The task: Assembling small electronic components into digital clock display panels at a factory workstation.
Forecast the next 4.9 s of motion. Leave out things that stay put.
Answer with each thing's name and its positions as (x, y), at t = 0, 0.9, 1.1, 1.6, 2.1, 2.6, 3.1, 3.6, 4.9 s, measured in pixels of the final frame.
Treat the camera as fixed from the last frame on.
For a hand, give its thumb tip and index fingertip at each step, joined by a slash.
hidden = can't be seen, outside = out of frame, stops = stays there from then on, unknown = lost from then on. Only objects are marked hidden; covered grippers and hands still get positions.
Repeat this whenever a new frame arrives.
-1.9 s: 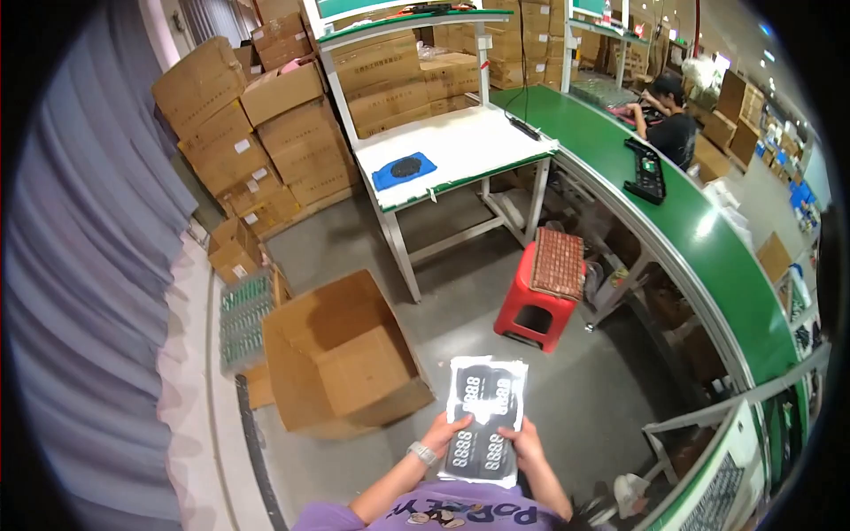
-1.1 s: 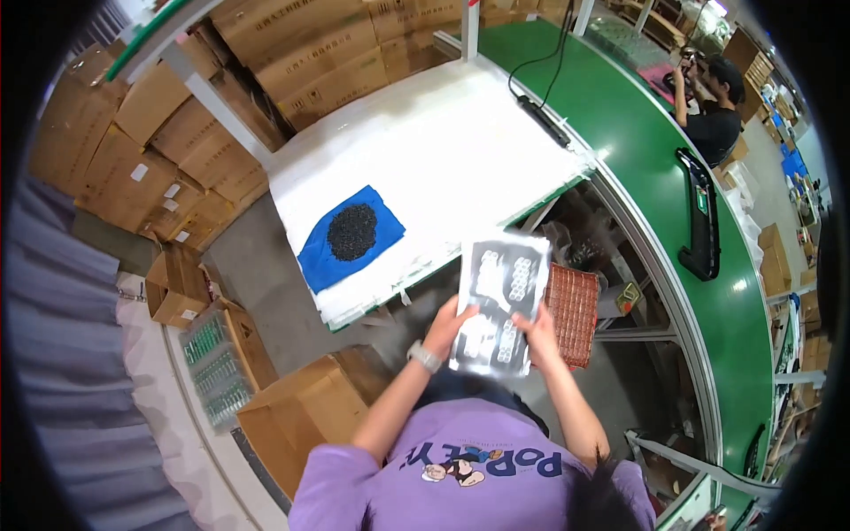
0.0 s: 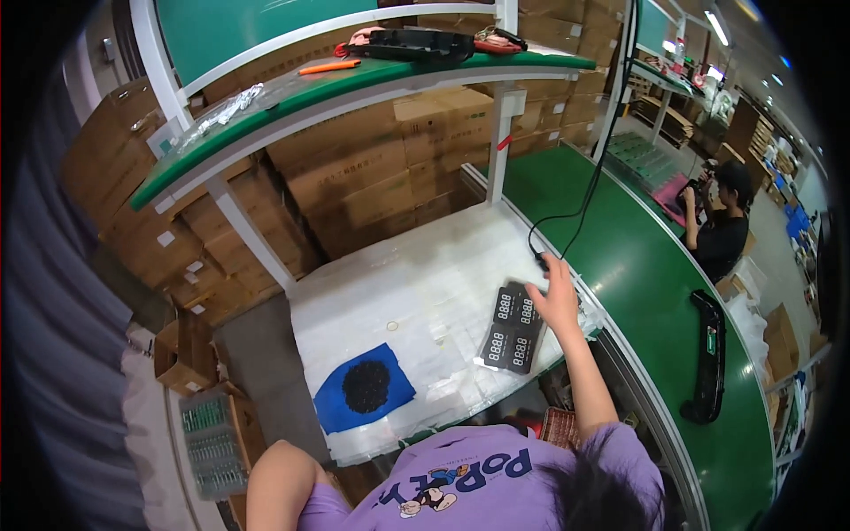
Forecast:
orange utility knife: (327, 68) (327, 68) (327, 68) (344, 57) (347, 113) (560, 472) (580, 400) (584, 429) (591, 472)
red stool with woven seat mat: (555, 427) (555, 427) (555, 427) (555, 427) (555, 427) (545, 449) (544, 458) (556, 457) (546, 494)
left hand: (327, 499)/(325, 494) (255, 530)/(259, 527) outside (397, 463)/(390, 469) (385, 477)/(380, 472) (429, 451)/(435, 447) (590, 298)/(584, 191) (491, 250)/(463, 178) (496, 335)/(487, 316)
right hand: (529, 286)/(545, 254) (444, 310)/(431, 284) (392, 245)/(372, 219) (350, 58)/(357, 51) (363, 141)/(354, 129) (553, 469)/(550, 470) (573, 399)/(572, 404) (578, 435)/(578, 445) (583, 467)/(586, 476)

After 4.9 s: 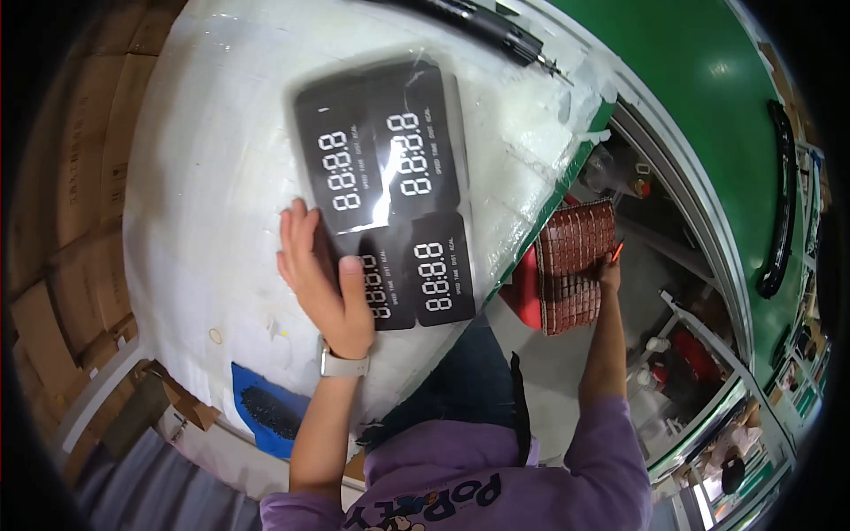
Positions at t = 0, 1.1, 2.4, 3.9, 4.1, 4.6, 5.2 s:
stack of black digit display sheets: (385, 206) (394, 201) (401, 220) (398, 213) stops
orange utility knife: (616, 254) (565, 244) (391, 198) (379, 178) (377, 179) (371, 174) (373, 160)
red stool with woven seat mat: (568, 265) (538, 295) hidden hidden hidden hidden hidden
left hand: (352, 255)/(312, 210) (364, 248)/(334, 215) (338, 268)/(332, 259) (368, 254)/(352, 250) (360, 251)/(338, 232) (351, 232)/(341, 234) (340, 235)/(324, 221)
right hand: (606, 252)/(612, 257) (556, 257)/(566, 241) (418, 196)/(429, 200) (389, 170)/(388, 159) (388, 175)/(388, 162) (383, 173)/(376, 156) (378, 161)/(381, 146)

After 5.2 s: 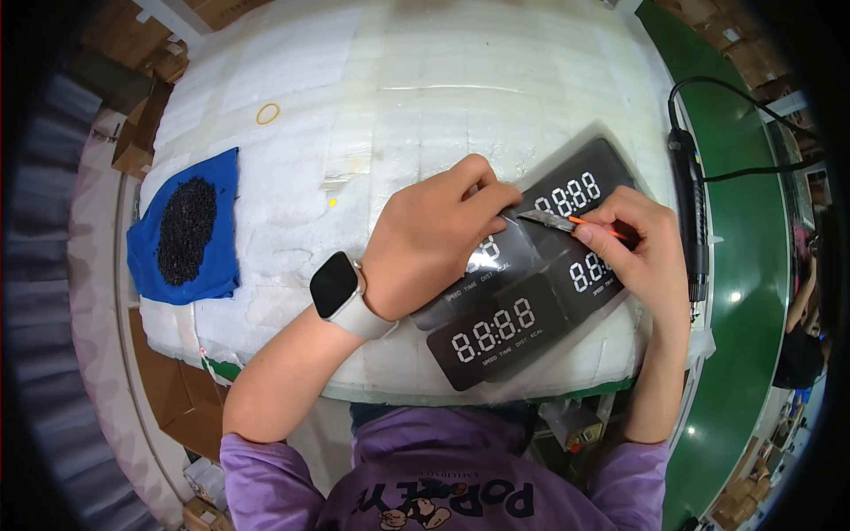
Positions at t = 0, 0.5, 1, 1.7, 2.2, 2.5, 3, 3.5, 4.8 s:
stack of black digit display sheets: (535, 263) (540, 268) (552, 272) stops
orange utility knife: (579, 224) (587, 218) (591, 207) (591, 255) (587, 263) (585, 265) (585, 248) (575, 260) (637, 254)
sheet of four black digit panels: (531, 263) (537, 268) (534, 252) (536, 245) (541, 235) (543, 240) (550, 219) (538, 233) (527, 219)
left hand: (490, 224)/(509, 201) (498, 231)/(502, 229) (276, 93)/(295, 108) (513, 256)/(515, 248) (518, 257)/(537, 232) (520, 255)/(530, 237) (514, 223)/(522, 214) (316, 251)/(312, 258) (589, 227)/(587, 216)
right hand: (580, 229)/(592, 225) (590, 222)/(602, 233) (589, 206)/(601, 226) (591, 259)/(610, 262) (587, 271)/(605, 271) (584, 274)/(603, 272) (587, 258)/(592, 233) (587, 263)/(585, 240) (637, 251)/(647, 262)

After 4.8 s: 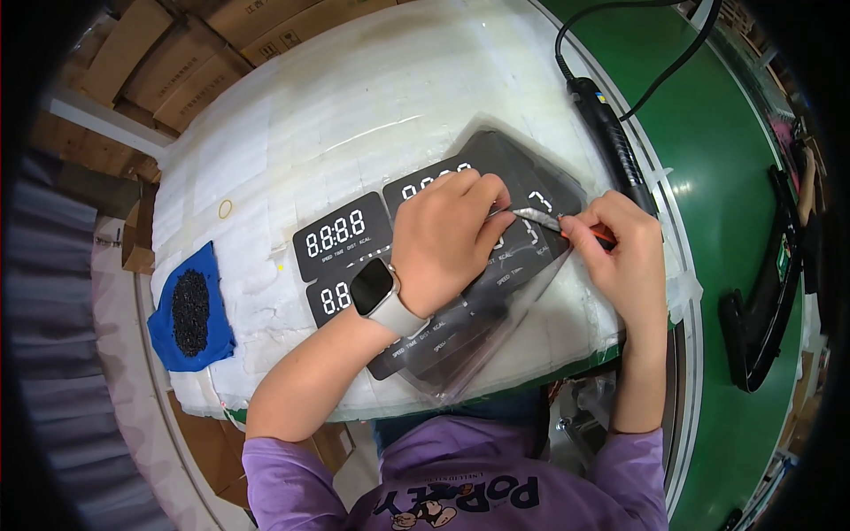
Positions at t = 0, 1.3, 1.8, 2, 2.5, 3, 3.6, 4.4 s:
orange utility knife: (568, 224) (552, 230) (526, 159) (484, 148) (504, 167) (503, 180) (499, 194) (501, 181)
sheet of four black digit panels: (396, 246) (396, 246) (396, 246) (396, 246) (374, 264) (336, 154) stops
left hand: (504, 217)/(494, 208) (499, 222)/(503, 213) (466, 213)/(472, 210) (426, 219)/(441, 221) (271, 256)/(261, 249) (442, 191)/(441, 182) (451, 200)/(442, 191) (457, 180)/(454, 177)
right hand: (566, 222)/(585, 228) (552, 237)/(575, 240) (476, 177)/(494, 183) (455, 178)/(468, 193) (475, 193)/(491, 198) (511, 175)/(523, 173) (509, 189)/(529, 194) (517, 178)/(532, 178)

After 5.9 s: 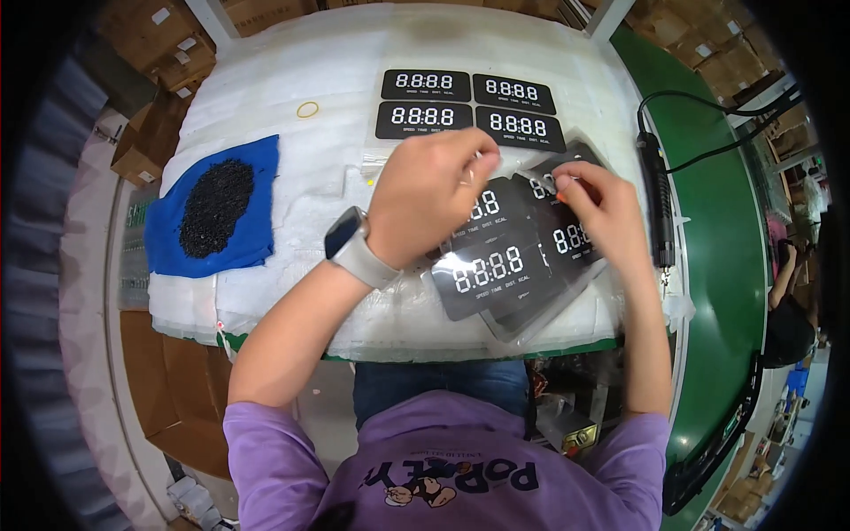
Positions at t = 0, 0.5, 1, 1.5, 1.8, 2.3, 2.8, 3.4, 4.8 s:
orange utility knife: (559, 192) (547, 200) (543, 203) (551, 191) (543, 196) (572, 196) (556, 224) (560, 222) (599, 222)
sheet of four black digit panels: (521, 236) (531, 235) (529, 237) (530, 211) (515, 184) (534, 200) (502, 193) stops
clear protective film: hidden hidden hidden (378, 182) (348, 141) (418, 174) (496, 210) hidden (557, 196)
left hand: (492, 157)/(494, 151) (500, 195)/(498, 183) (504, 195)/(504, 189) (378, 140)/(373, 147) (340, 74)/(337, 85) (436, 101)/(443, 94) (512, 217)/(511, 200) (530, 213)/(528, 208) (568, 210)/(563, 200)
right hand: (561, 178)/(560, 174) (557, 196)/(574, 203) (552, 203)/(570, 206) (558, 189)/(573, 199) (544, 188)/(552, 190) (574, 201)/(583, 201) (566, 221)/(581, 229) (573, 221)/(572, 218) (607, 221)/(620, 231)

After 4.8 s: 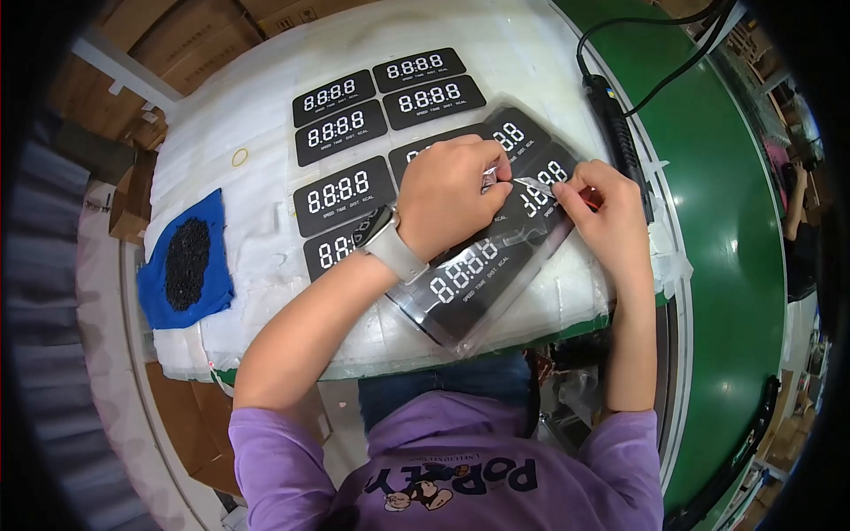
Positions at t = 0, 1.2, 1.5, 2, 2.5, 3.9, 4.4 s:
orange utility knife: (549, 190) (544, 199) (544, 196) (546, 199) (554, 218) (526, 278) (507, 144)
sheet of four black digit panels: (396, 199) (396, 199) (396, 199) (396, 199) (396, 199) (397, 221) (399, 255)
clear protective film: (489, 175) hidden hidden hidden hidden (270, 270) (445, 162)
left hand: (504, 187)/(496, 177) (509, 188)/(510, 180) (506, 187)/(503, 182) (506, 192)/(510, 179) (487, 193)/(490, 185) (254, 216)/(255, 204) (455, 163)/(447, 153)
right hand: (558, 187)/(577, 194) (548, 199)/(565, 203) (547, 199)/(563, 201) (545, 203)/(548, 193) (543, 211)/(519, 184) (514, 281)/(504, 259) (511, 141)/(528, 147)

